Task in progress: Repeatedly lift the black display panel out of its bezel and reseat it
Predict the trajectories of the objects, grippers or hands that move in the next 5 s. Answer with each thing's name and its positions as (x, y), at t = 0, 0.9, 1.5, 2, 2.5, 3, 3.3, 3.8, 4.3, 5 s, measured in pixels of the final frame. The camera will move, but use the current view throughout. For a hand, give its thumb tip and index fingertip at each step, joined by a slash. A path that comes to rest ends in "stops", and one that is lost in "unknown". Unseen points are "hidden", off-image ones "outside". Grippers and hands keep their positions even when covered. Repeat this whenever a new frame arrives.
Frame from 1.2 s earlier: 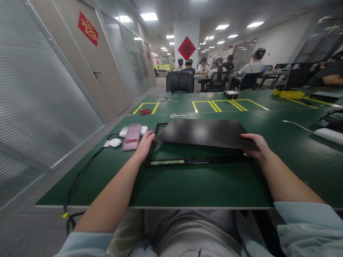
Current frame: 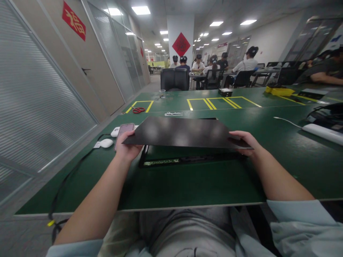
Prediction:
left hand: (135, 132)/(137, 128) (143, 136)/(146, 128) (149, 139)/(150, 126) (149, 139)/(151, 130) (150, 140)/(153, 132) (153, 140)/(152, 133) stops
right hand: (228, 134)/(225, 131) (234, 131)/(232, 129) (233, 132)/(233, 132) (234, 132)/(232, 133) (228, 137)/(228, 138) stops

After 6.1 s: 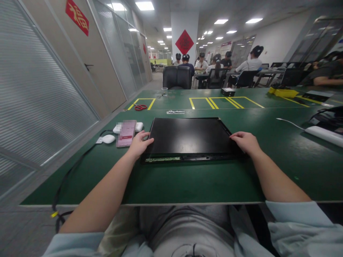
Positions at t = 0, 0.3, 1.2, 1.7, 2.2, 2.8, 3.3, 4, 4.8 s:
left hand: (155, 140)/(152, 134) (155, 143)/(153, 138) (154, 143)/(153, 133) (153, 144)/(146, 129) (149, 143)/(149, 130) (149, 142)/(151, 130) (149, 139)/(149, 127) (151, 135)/(145, 126) (154, 133)/(153, 131)

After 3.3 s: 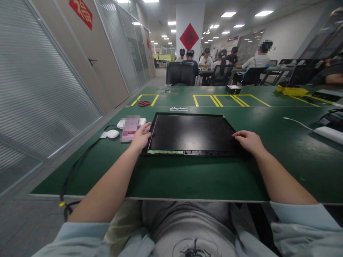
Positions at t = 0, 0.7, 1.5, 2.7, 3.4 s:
black display panel: (191, 133) (191, 132) (191, 130) (194, 126) (202, 116)
left hand: (152, 135)/(152, 123) (154, 131)/(148, 123) (158, 129)/(156, 127) (157, 130)/(156, 124) (154, 128)/(153, 119)
right hand: (236, 138)/(232, 137) (236, 138)/(232, 138) (236, 138)/(232, 138) (235, 134)/(236, 132) (249, 129)/(246, 124)

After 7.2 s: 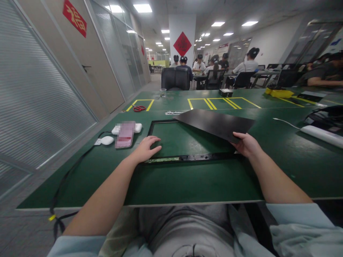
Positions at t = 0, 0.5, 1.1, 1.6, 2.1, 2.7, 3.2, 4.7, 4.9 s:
black display panel: (215, 124) (198, 130) (200, 127) (198, 116) (195, 111) (194, 112) (194, 119) (192, 120) (192, 121)
left hand: (161, 147)/(161, 142) (153, 136)/(152, 130) (152, 135)/(150, 130) (151, 133)/(146, 130) (148, 131)/(140, 130) (148, 132)/(145, 128) (149, 134)/(147, 136) stops

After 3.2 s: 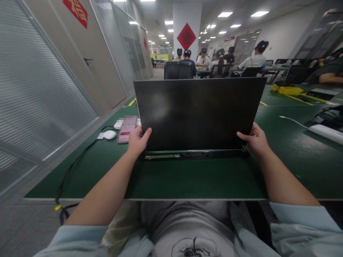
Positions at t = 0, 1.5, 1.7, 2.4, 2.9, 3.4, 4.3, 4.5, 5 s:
black display panel: (197, 115) (196, 116) (195, 117) (195, 117) (195, 118) (195, 118) (196, 118) (195, 120) (194, 125)
right hand: (234, 133)/(241, 123) (232, 134)/(238, 125) (232, 135)/(238, 126) (232, 134)/(238, 126) (232, 135)/(238, 125) (232, 135)/(237, 125) (232, 135)/(238, 125) (230, 134)/(235, 125) (227, 133)/(229, 125)

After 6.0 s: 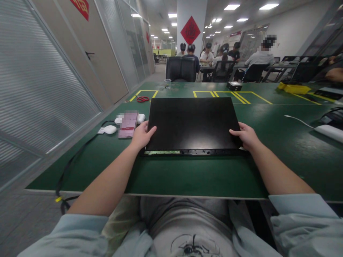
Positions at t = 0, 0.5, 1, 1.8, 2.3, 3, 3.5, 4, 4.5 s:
black display panel: (193, 124) (193, 123) (193, 123) (191, 127) (191, 130) stops
left hand: (158, 128)/(155, 125) (158, 128)/(155, 124) (159, 131)/(156, 124) (158, 133)/(152, 126) (159, 135)/(154, 130) (159, 135)/(154, 130) (159, 135)/(154, 130) (153, 132)/(151, 126) (151, 134)/(151, 126)
right hand: (226, 131)/(230, 123) (226, 131)/(230, 124) (228, 130)/(232, 124) (227, 132)/(230, 129) (226, 133)/(231, 131) (225, 134)/(231, 132) (227, 132)/(229, 129) (238, 129)/(238, 124) (231, 135)/(230, 126)

